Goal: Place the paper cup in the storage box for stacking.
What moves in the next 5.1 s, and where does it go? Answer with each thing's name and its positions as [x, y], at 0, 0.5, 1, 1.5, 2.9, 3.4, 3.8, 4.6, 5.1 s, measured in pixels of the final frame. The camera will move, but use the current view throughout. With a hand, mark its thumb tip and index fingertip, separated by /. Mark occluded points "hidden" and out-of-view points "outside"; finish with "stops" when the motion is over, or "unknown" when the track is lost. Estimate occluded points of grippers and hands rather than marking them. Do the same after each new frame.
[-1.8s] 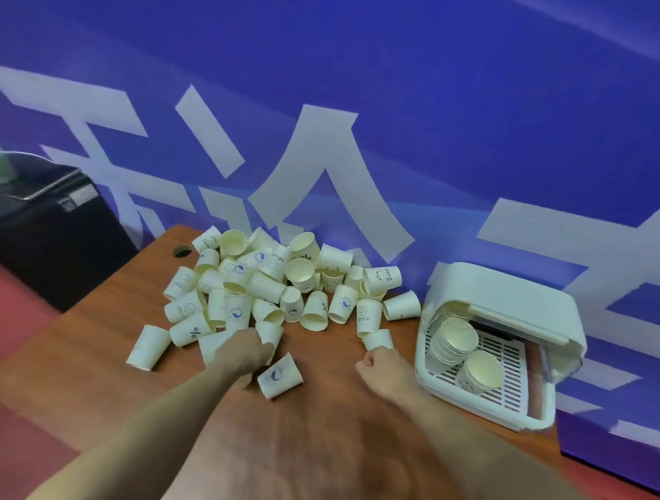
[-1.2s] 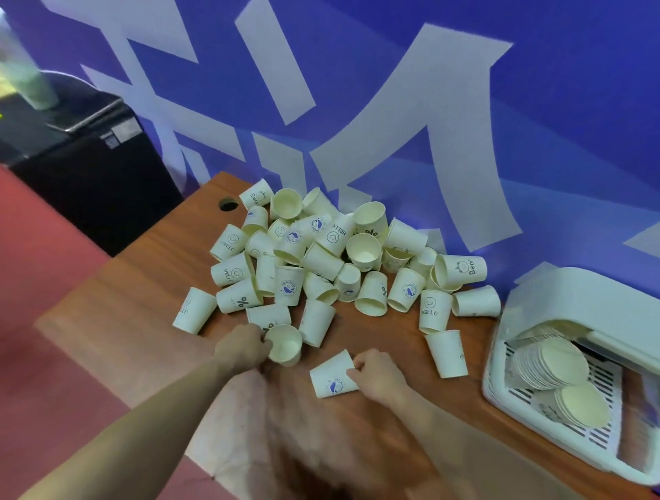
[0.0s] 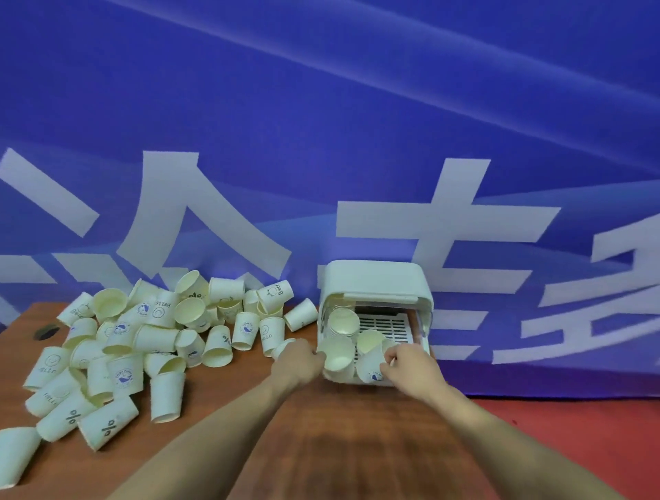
white paper cup: [337, 357] [378, 327] [376, 327] [380, 336] hidden hidden hidden hidden hidden
paper cup with blue logo: [373, 364] [417, 345] [421, 349] [421, 348] [372, 342] stops
white paper cup: [155, 338] [155, 338] [155, 338] [155, 338] [155, 338] [155, 338] [155, 338] [161, 336] [178, 341]
white paper cup: [191, 313] [191, 313] [191, 313] [191, 313] [191, 313] [191, 313] [191, 313] [194, 319] [243, 335]
left hand: [319, 355]/[313, 368] [363, 330]/[359, 345] [360, 329]/[359, 348] [364, 329]/[357, 348] [316, 347]/[308, 358] [214, 362]/[208, 376] [142, 351]/[150, 369] [142, 350]/[144, 347] [161, 351]/[163, 368]
right hand: [385, 367]/[393, 374] [427, 349]/[428, 354] [429, 353]/[431, 358] [432, 353]/[436, 359] [371, 345]/[369, 343] [285, 359]/[294, 362] [219, 339]/[230, 346] [206, 319]/[209, 324] [253, 332]/[266, 344]

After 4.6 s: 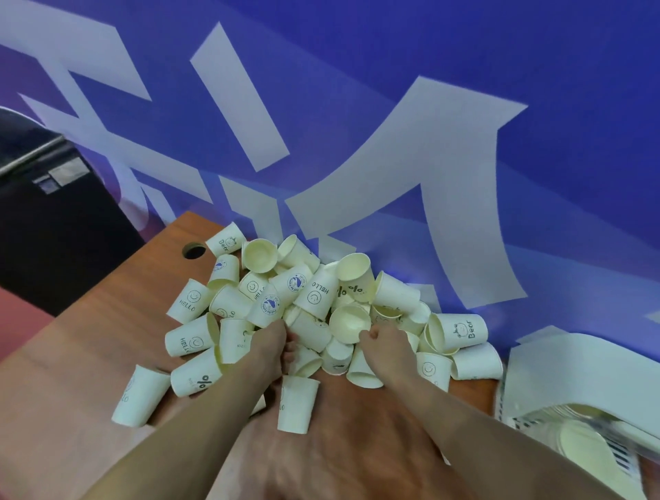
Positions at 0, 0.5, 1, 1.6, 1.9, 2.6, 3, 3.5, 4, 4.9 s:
white paper cup: [308, 329] [340, 370] [484, 487] outside outside outside hidden hidden hidden hidden
white paper cup: [350, 323] [423, 398] outside outside outside outside outside [614, 484] [621, 499] outside
left hand: [286, 338]/[291, 339] [318, 375]/[318, 404] [452, 478]/outside outside outside outside [585, 493]/outside [532, 469]/[530, 491] [462, 458]/[460, 482] [282, 392]/[278, 406]
right hand: [367, 335]/[374, 350] [455, 420]/[469, 448] outside outside outside outside outside outside outside [415, 393]/[428, 413]

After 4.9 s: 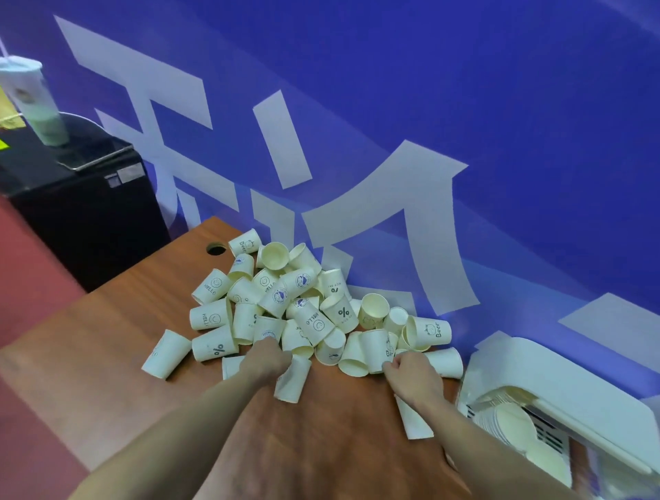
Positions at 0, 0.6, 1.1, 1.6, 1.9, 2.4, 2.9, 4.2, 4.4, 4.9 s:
white paper cup: [293, 378] [293, 378] [287, 391] [309, 391] [382, 413] [537, 466] [567, 472] hidden hidden hidden
paper cup with deer print: [377, 350] [374, 352] [379, 345] [403, 406] [447, 448] outside outside [578, 472] [563, 467] [550, 471]
left hand: [285, 358]/[280, 368] [304, 346]/[301, 357] [298, 362]/[296, 374] [302, 384]/[294, 400] [373, 415]/[366, 432] [524, 465]/[522, 493] [554, 468]/[555, 489] [521, 466]/[519, 483] [509, 465]/[508, 480] [493, 456]/[492, 470]
right hand: [388, 365]/[397, 379] [378, 321]/[382, 340] [388, 348]/[395, 357] [422, 412]/[429, 430] [471, 465]/[484, 486] outside outside outside [601, 493]/outside [582, 493]/outside

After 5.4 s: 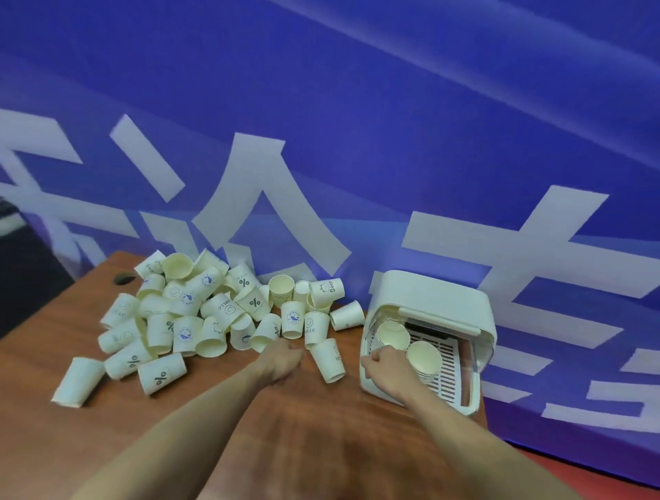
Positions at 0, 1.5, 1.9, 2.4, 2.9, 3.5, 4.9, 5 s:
white printed paper cup: [266, 332] [269, 338] [313, 334] [435, 344] [431, 347] [424, 356] hidden hidden
stack of nested paper cups: [422, 365] [422, 365] [422, 365] [422, 365] [422, 365] [418, 369] [424, 345] [427, 346]
left hand: [300, 355]/[297, 365] [221, 340]/[218, 350] [265, 340]/[258, 352] [341, 347]/[332, 361] [347, 350]/[339, 363] [393, 367]/[384, 380] [435, 363]/[435, 340] [438, 355]/[431, 334]
right hand: [365, 360]/[374, 380] [281, 332]/[287, 341] [326, 337]/[333, 349] [455, 353]/[465, 370] [450, 354]/[457, 368] [442, 358]/[452, 373] [431, 332]/[423, 333] [435, 334]/[432, 331]

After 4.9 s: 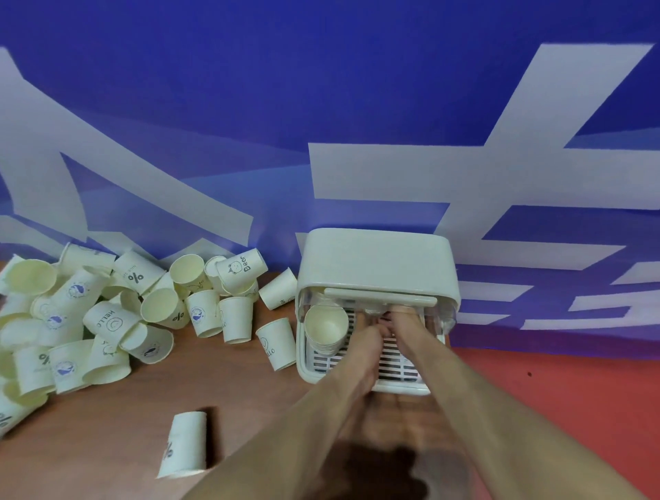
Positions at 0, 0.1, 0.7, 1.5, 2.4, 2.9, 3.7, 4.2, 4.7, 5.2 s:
paper cup with percent sign: [184, 444] [184, 444] [184, 444] [192, 422] [182, 416] [292, 494] [444, 390] [438, 357] [394, 359] [364, 356]
paper cup with percent sign: [164, 308] [164, 308] [164, 308] [164, 308] [165, 316] [260, 379] [370, 353] [375, 349] [369, 363] hidden
left hand: [386, 343]/[385, 311] [389, 333]/[381, 303] [326, 389]/[329, 396] [125, 337]/[127, 340] [150, 323]/[147, 327] [252, 400]/[244, 391] [363, 371]/[356, 369] [372, 364]/[361, 360] [348, 382]/[340, 360] [257, 384]/[255, 372]
right hand: [380, 301]/[370, 305] [386, 303]/[379, 303] [349, 382]/[364, 404] [269, 399]/[277, 408] [250, 383]/[259, 384] [332, 426]/[342, 427] [438, 379]/[441, 383] [429, 363]/[436, 372] [405, 396]/[412, 399] [375, 372]/[377, 356]

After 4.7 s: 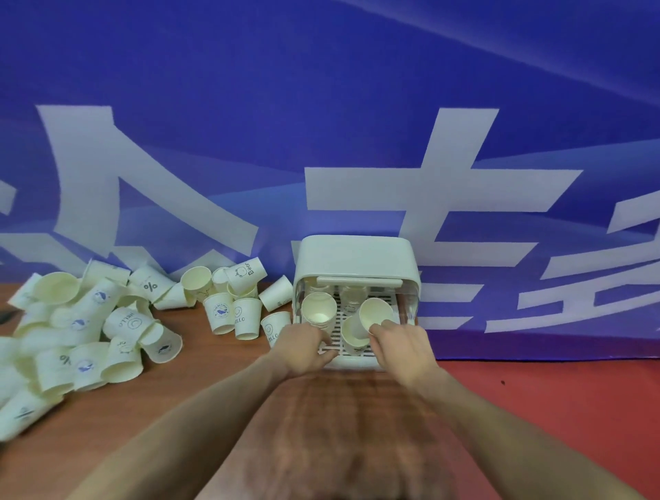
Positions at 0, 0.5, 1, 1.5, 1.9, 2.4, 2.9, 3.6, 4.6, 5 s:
paper cup with percent sign: [371, 316] [351, 329] [347, 333] [347, 333] [347, 333] [347, 333] [347, 333] [347, 333] hidden hidden
white paper cup: [56, 289] [56, 289] [56, 289] [56, 289] [56, 289] [56, 289] [48, 280] [126, 314] [355, 315] [359, 326]
white paper cup: [105, 274] [105, 274] [105, 274] [105, 274] [105, 274] [105, 274] [108, 264] [191, 321] [412, 328] [406, 323]
left hand: [338, 349]/[330, 337] [262, 361]/[259, 356] [195, 389]/[181, 332] [27, 414]/outside [10, 329]/outside [45, 308]/[52, 287] [33, 321]/[31, 316] [113, 348]/[84, 348] [341, 333]/[348, 329] [341, 337]/[348, 336]
right hand: [383, 356]/[387, 355] [359, 345]/[360, 335] [234, 399]/[229, 342] [85, 395]/[84, 333] [52, 314]/[52, 270] [75, 287]/[73, 270] [105, 267]/[99, 269] [203, 378]/[194, 366] [414, 356]/[424, 365] [407, 347]/[416, 353]

